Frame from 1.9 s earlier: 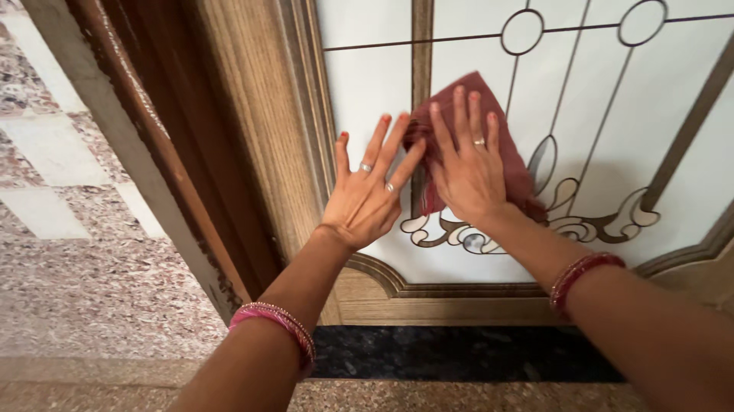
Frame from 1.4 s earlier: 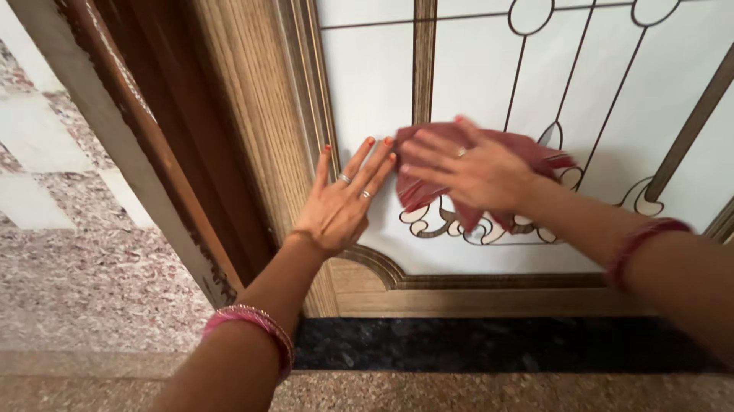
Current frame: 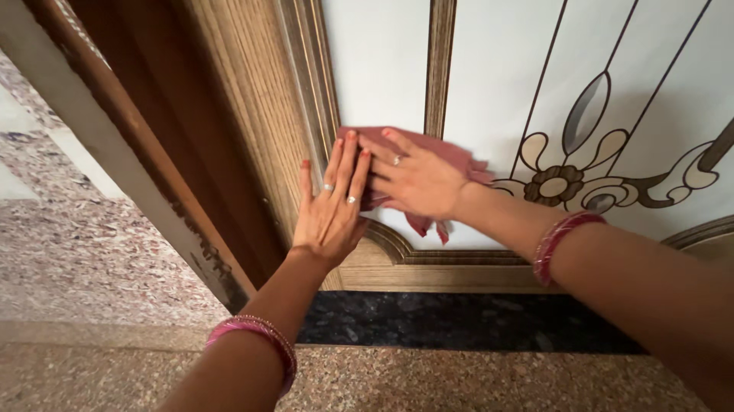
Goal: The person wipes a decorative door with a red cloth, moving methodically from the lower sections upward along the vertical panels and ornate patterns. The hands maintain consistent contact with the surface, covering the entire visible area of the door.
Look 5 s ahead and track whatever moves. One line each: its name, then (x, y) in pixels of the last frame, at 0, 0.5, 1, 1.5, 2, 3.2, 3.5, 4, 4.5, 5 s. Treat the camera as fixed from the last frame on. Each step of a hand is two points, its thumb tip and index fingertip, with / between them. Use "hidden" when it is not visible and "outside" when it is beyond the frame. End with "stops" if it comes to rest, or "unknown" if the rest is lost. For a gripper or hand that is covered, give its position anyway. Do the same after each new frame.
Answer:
red cloth: (407, 174) (477, 197) (407, 198) (438, 214) (476, 215) (470, 158) (475, 151) outside outside outside
left hand: (365, 221)/(364, 148) (384, 237)/(430, 199) (345, 240)/(371, 188) (362, 266)/(378, 208) (381, 260)/(417, 207) (393, 218)/(404, 148) (403, 204)/(400, 124) (390, 87)/outside outside outside
right hand: (386, 208)/(367, 173) (475, 246)/(423, 209) (397, 219)/(392, 208) (423, 232)/(391, 220) (458, 243)/(420, 222) (444, 196)/(407, 165) (465, 167)/(412, 149) outside outside unknown

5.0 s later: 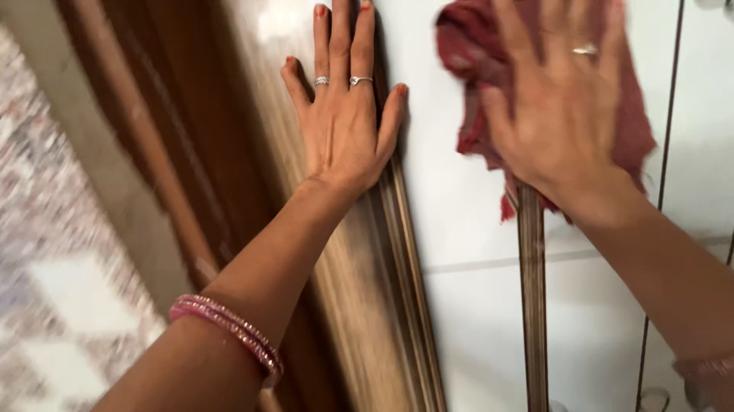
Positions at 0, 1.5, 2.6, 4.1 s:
red cloth: (548, 97) outside outside outside
left hand: (399, 87)/(362, 7) outside outside outside
right hand: (479, 86)/outside outside outside outside

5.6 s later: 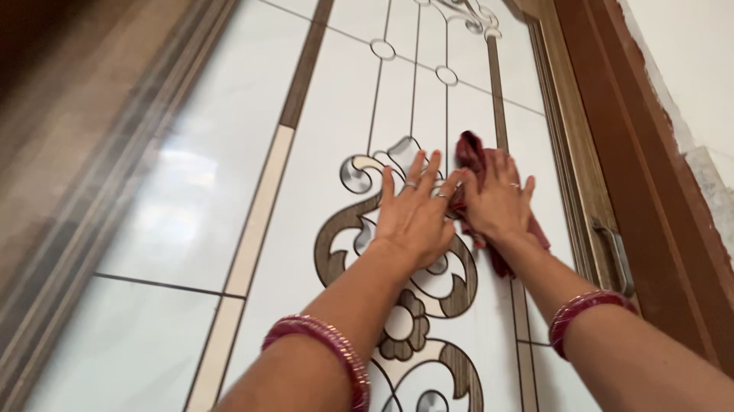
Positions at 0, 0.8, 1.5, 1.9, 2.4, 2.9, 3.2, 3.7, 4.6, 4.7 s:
red cloth: (495, 204) (543, 315) (499, 291) (507, 273) (436, 371) (466, 377) (497, 329) (473, 321) outside outside
left hand: (447, 227)/(458, 169) (459, 272)/(476, 224) (440, 255)/(447, 201) (451, 255)/(451, 201) (442, 320)/(465, 250) (467, 315)/(479, 267) (487, 306)/(493, 260) (403, 319)/(431, 264) (386, 394)/(409, 318) (439, 407)/(464, 336)
right hand: (465, 175)/(493, 151) (519, 266)/(563, 258) (459, 258)/(482, 214) (474, 237)/(505, 204) (374, 328)/(427, 275) (402, 353)/(408, 311) (438, 301)/(463, 251) (438, 276)/(468, 248) (381, 409)/(410, 354) outside/(464, 351)

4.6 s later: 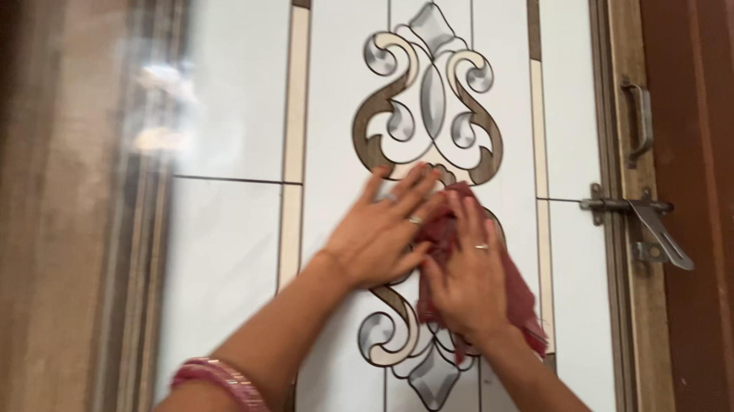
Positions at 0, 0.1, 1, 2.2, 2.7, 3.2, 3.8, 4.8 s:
red cloth: (473, 272) (512, 273) (527, 270) (300, 68) (266, 38) (141, 20) outside outside
left hand: (426, 248)/(441, 188) (469, 254)/(489, 199) (453, 231)/(485, 194) (193, 54)/outside (147, 35)/outside (98, 4)/outside outside (324, 14)/outside
right hand: (423, 258)/(442, 218) (465, 258)/(488, 210) (511, 225)/(558, 227) (237, 35)/outside (202, 11)/outside (116, 76)/(48, 17) outside outside

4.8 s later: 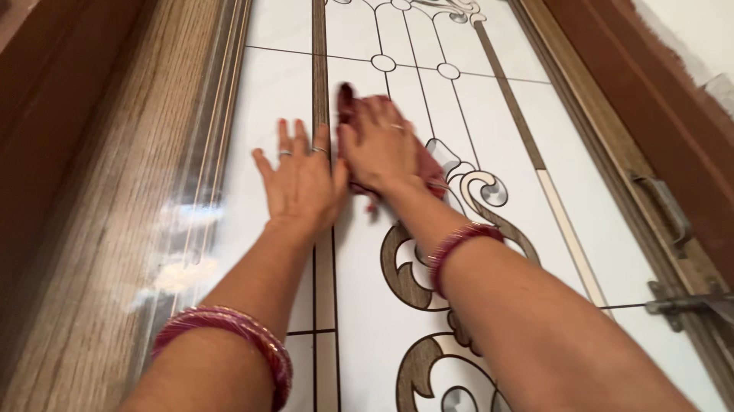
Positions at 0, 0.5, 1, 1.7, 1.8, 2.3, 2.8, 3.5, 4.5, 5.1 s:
red cloth: (384, 147) (430, 218) (385, 288) (388, 339) (386, 348) (395, 370) (406, 377) (438, 404) outside outside
left hand: (340, 167)/(321, 127) (332, 218)/(324, 172) (353, 268)/(337, 210) (401, 307)/(391, 240) (393, 323)/(388, 250) (346, 365)/(348, 294) (333, 364)/(342, 294) (301, 378)/(291, 305) outside outside
right hand: (346, 130)/(362, 102) (379, 192)/(435, 160) (382, 250)/(375, 222) (396, 307)/(389, 258) (357, 320)/(373, 264) (374, 361)/(380, 297) (320, 368)/(338, 295) (365, 406)/(363, 329) outside outside

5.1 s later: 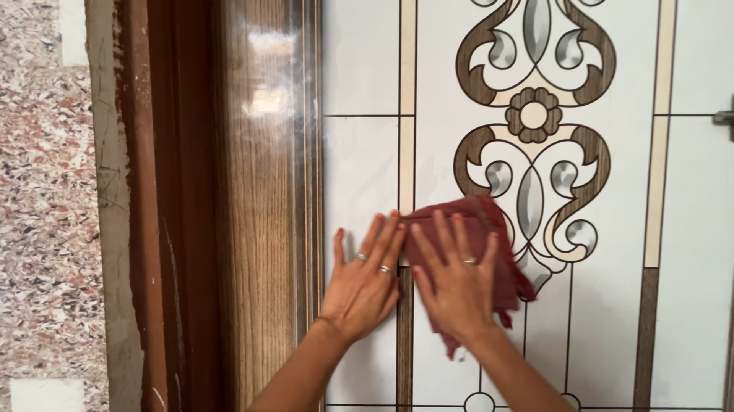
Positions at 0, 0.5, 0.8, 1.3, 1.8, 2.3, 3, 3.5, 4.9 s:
red cloth: (464, 265) (473, 289) (460, 302) (608, 228) (605, 237) (695, 252) (715, 286) (659, 305) (678, 346)
left hand: (395, 280)/(399, 223) (385, 285)/(386, 230) (395, 316)/(410, 259) (534, 257)/(564, 208) (535, 243)/(550, 190) (621, 259)/(641, 207) (648, 275)/(674, 233) (648, 310)/(642, 269) (619, 300)/(627, 281)
right hand: (415, 269)/(417, 225) (421, 278)/(437, 235) (412, 312)/(410, 282) (558, 219)/(567, 173) (551, 225)/(572, 182) (671, 217)/(705, 188) (695, 244)/outside (717, 280)/(684, 251) (676, 348)/(678, 321)

